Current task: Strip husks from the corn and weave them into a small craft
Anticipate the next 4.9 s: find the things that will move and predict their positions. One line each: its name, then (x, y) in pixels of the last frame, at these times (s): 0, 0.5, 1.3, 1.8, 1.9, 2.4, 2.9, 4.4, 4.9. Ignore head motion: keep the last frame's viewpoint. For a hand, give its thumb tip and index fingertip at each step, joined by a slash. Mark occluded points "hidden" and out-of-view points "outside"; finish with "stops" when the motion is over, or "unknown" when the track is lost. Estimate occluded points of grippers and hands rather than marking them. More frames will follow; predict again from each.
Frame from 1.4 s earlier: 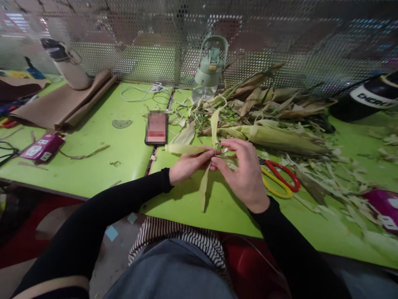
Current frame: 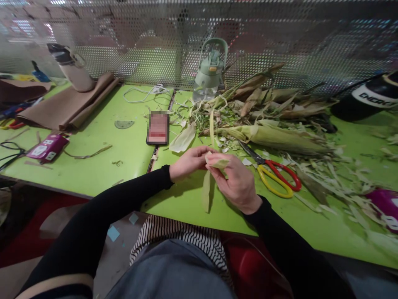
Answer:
knotted pale green corn husk strips: (210, 159) (216, 158) (217, 155) (224, 146) (222, 146) (220, 145) (211, 153) (220, 163) (219, 162)
left hand: (216, 158)/(218, 159) (217, 155)/(220, 159) (210, 149)/(221, 151) (216, 145)/(217, 146) (213, 140)/(216, 144) (215, 148)/(223, 145) (214, 150)/(213, 153) (225, 166)/(219, 165) (212, 162)/(222, 162)
right hand: (208, 167)/(206, 166) (222, 157)/(226, 156) (241, 149)/(242, 148) (243, 137)/(246, 133) (237, 135)/(239, 130) (231, 145)/(224, 132) (223, 147)/(230, 159) (225, 153)/(236, 153) (228, 150)/(229, 151)

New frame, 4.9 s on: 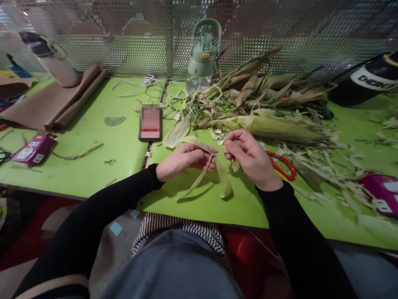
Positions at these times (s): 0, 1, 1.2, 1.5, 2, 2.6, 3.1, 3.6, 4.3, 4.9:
knotted pale green corn husk strips: (214, 155) (205, 149) (207, 148) (210, 150) (212, 154) (211, 151) (214, 155) (211, 147) (220, 156) (222, 159)
left hand: (206, 156)/(217, 156) (217, 150)/(210, 146) (215, 148)/(210, 145) (209, 149)/(214, 144) (216, 158)/(217, 158) (213, 148)/(214, 150) (217, 155)/(215, 153) (213, 145)/(213, 144) (221, 157)/(218, 159) (223, 165)/(216, 153)
right hand: (222, 143)/(224, 144) (202, 164)/(204, 173) (204, 163)/(208, 172) (219, 146)/(213, 143) (218, 150)/(210, 149) (219, 154)/(224, 163) (201, 169)/(205, 177) (197, 175)/(203, 181) (226, 157)/(222, 147) (226, 157)/(227, 147)

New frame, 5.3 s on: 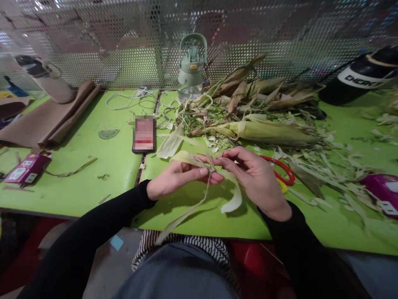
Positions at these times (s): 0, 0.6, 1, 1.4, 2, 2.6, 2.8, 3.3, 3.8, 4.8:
knotted pale green corn husk strips: (211, 170) (212, 171) (213, 173) (214, 175) (213, 173) (205, 161) (201, 157) (193, 154) (200, 160) (198, 160)
left hand: (211, 169)/(216, 166) (214, 175)/(210, 174) (214, 172)/(212, 174) (215, 175)/(215, 176) (216, 171)/(213, 169) (208, 164)/(206, 155) (203, 155)/(201, 149) (197, 152)/(198, 149) (204, 161)/(203, 159) (197, 153)/(204, 159)
right hand: (217, 158)/(218, 161) (224, 155)/(226, 159) (223, 151)/(226, 157) (219, 148)/(223, 156) (217, 148)/(215, 151) (210, 166)/(215, 161) (201, 170)/(206, 171) (194, 181)/(197, 175) (207, 161)/(207, 165) (205, 162)/(207, 162)

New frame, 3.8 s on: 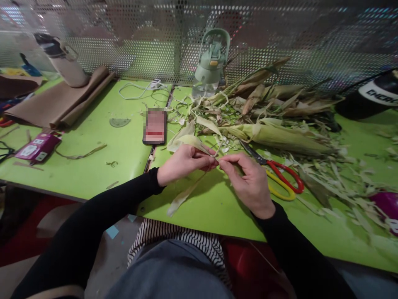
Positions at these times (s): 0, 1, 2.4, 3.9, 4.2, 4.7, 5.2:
knotted pale green corn husk strips: (213, 157) (210, 157) (216, 158) (214, 158) (217, 158) (218, 160) (220, 168)
left hand: (218, 159)/(216, 157) (209, 150)/(216, 157) (217, 155)/(216, 152) (218, 158)/(218, 157) (221, 157)/(220, 157) (224, 159)/(221, 157) (228, 174)/(226, 167)
right hand: (221, 159)/(220, 163) (218, 160)/(219, 161) (217, 165)/(219, 165) (225, 161)/(230, 154) (229, 160)/(233, 159) (225, 162)/(227, 161) (225, 159)/(223, 161)

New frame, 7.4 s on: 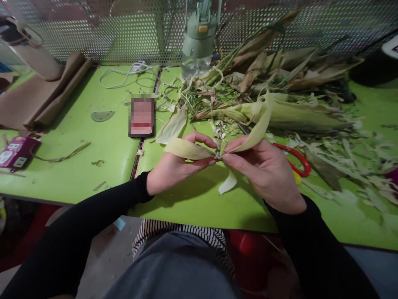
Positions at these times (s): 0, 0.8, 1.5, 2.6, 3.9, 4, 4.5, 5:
knotted pale green corn husk strips: (218, 155) (214, 156) (213, 162) (221, 170) (197, 136) (199, 136) (196, 144) (215, 146)
left hand: (220, 160)/(214, 149) (225, 162)/(217, 153) (218, 169)/(214, 164) (225, 180)/(216, 179) (198, 129)/(201, 130) (200, 130)/(202, 131) (201, 135)/(202, 132) (220, 160)/(216, 147)
right hand: (220, 154)/(226, 150) (217, 151)/(219, 150) (214, 153)/(215, 144) (213, 150)/(220, 152) (203, 161)/(194, 154) (198, 165)/(187, 161) (200, 172)/(188, 175) (221, 139)/(225, 140)

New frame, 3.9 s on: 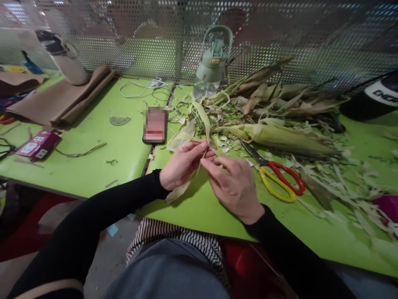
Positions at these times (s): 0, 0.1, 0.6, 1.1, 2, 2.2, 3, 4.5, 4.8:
knotted pale green corn husk strips: (205, 148) (206, 148) (203, 155) (220, 158) (218, 170) (215, 155) (220, 161) (219, 177) (218, 178)
left hand: (206, 142)/(209, 143) (208, 143)/(210, 144) (209, 148)/(209, 145) (224, 171)/(221, 159) (222, 181)/(215, 178) (221, 160)/(214, 161) (223, 165)/(218, 169) (225, 182)/(219, 187) (222, 181)/(219, 186)
right hand: (208, 171)/(201, 163) (204, 174)/(194, 169) (205, 180)/(194, 181) (226, 153)/(229, 154) (223, 161)/(226, 161) (224, 161)/(232, 156) (228, 157)/(222, 160) (232, 155)/(224, 154) (229, 166)/(217, 170)

